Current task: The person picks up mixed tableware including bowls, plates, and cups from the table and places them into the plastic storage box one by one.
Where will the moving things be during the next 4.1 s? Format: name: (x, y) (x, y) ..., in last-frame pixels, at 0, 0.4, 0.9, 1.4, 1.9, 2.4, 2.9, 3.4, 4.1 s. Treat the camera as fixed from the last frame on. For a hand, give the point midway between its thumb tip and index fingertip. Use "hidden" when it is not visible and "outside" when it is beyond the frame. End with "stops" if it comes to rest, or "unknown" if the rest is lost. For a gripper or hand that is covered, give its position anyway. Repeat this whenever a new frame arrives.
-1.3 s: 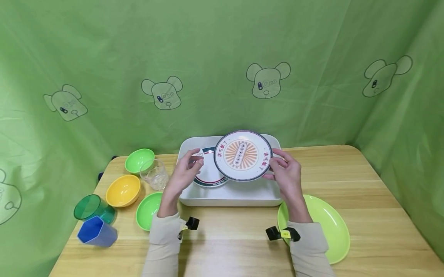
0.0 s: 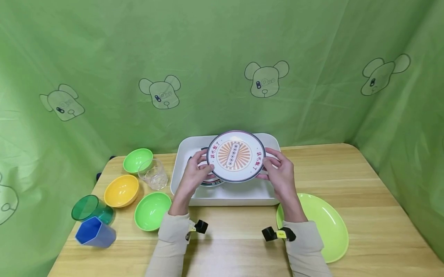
white plate with orange sunburst pattern: (236, 156) (234, 156) (227, 156) (216, 158) (211, 159) (210, 161) (209, 162) stops
left hand: (222, 157) (219, 157) (213, 156) (205, 158) (201, 160) (200, 161) (199, 163) (201, 162) (202, 160)
right hand: (274, 154) (272, 154) (268, 158) (269, 159) (271, 159) (272, 159) (268, 162) (269, 165) (271, 172)

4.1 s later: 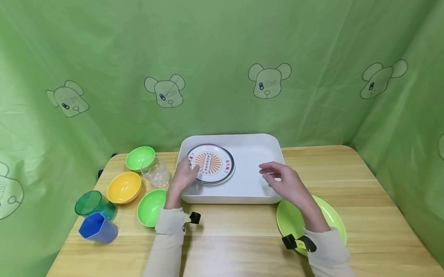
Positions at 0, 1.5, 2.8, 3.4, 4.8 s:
lime green plate: (310, 227) (310, 227) (310, 227) (311, 226) (322, 226)
left hand: (205, 159) (190, 157) (188, 165) (188, 166) unknown
right hand: (272, 171) (304, 181) (326, 198) (330, 202) (346, 203)

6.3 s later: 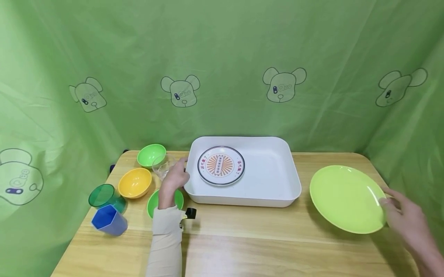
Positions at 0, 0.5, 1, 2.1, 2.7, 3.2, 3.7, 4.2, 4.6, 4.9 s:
lime green plate: (348, 199) (341, 189) (334, 183) (301, 170) (286, 166) (273, 163) (265, 160) (258, 160) (252, 161) (250, 162)
left hand: (199, 165) (199, 164) (200, 162) (200, 163) (200, 164) (201, 164) (200, 164) (204, 158) (226, 156) (234, 158)
right hand: (393, 190) (383, 184) (373, 179) (339, 165) (324, 163) (311, 161) (302, 160) (295, 161) (290, 161) (287, 162)

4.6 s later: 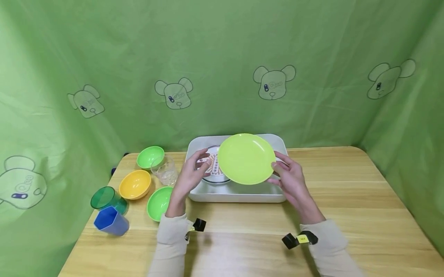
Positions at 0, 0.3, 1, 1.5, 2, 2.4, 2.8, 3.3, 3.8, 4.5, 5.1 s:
lime green plate: (246, 158) (244, 159) (242, 162) (235, 160) (228, 159) (221, 159) (217, 159) (216, 159) (216, 159) (215, 161) (218, 162)
left hand: (220, 155) (228, 156) (228, 160) (223, 160) (217, 158) (211, 158) (206, 157) (206, 157) (206, 157) (207, 157) (208, 164)
right hand: (283, 157) (280, 159) (278, 160) (283, 159) (297, 159) (302, 161) (303, 164) (302, 167) stops

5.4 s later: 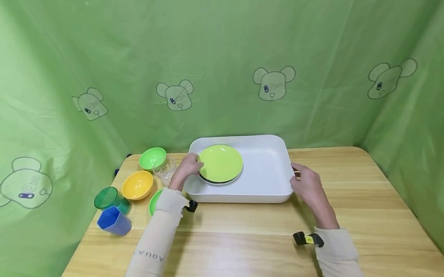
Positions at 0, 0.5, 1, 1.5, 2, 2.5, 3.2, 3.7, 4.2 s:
green plastic bowl: (155, 202) (155, 202) (155, 202) (155, 202) (155, 202) (155, 202) (171, 201) (169, 200) (167, 197)
left hand: (212, 165) (211, 158) (198, 159) (180, 170) (176, 177) (175, 187) (173, 191) (172, 192) (169, 189)

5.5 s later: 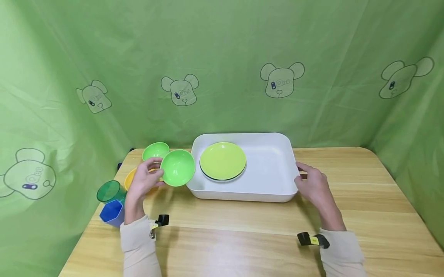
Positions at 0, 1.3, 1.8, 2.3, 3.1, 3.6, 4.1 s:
green plastic bowl: (178, 168) (193, 154) (194, 152) (196, 149) (202, 148) (212, 148) (218, 150)
left hand: (175, 165) (191, 155) (193, 153) (194, 152) (201, 150) (210, 150) (216, 151)

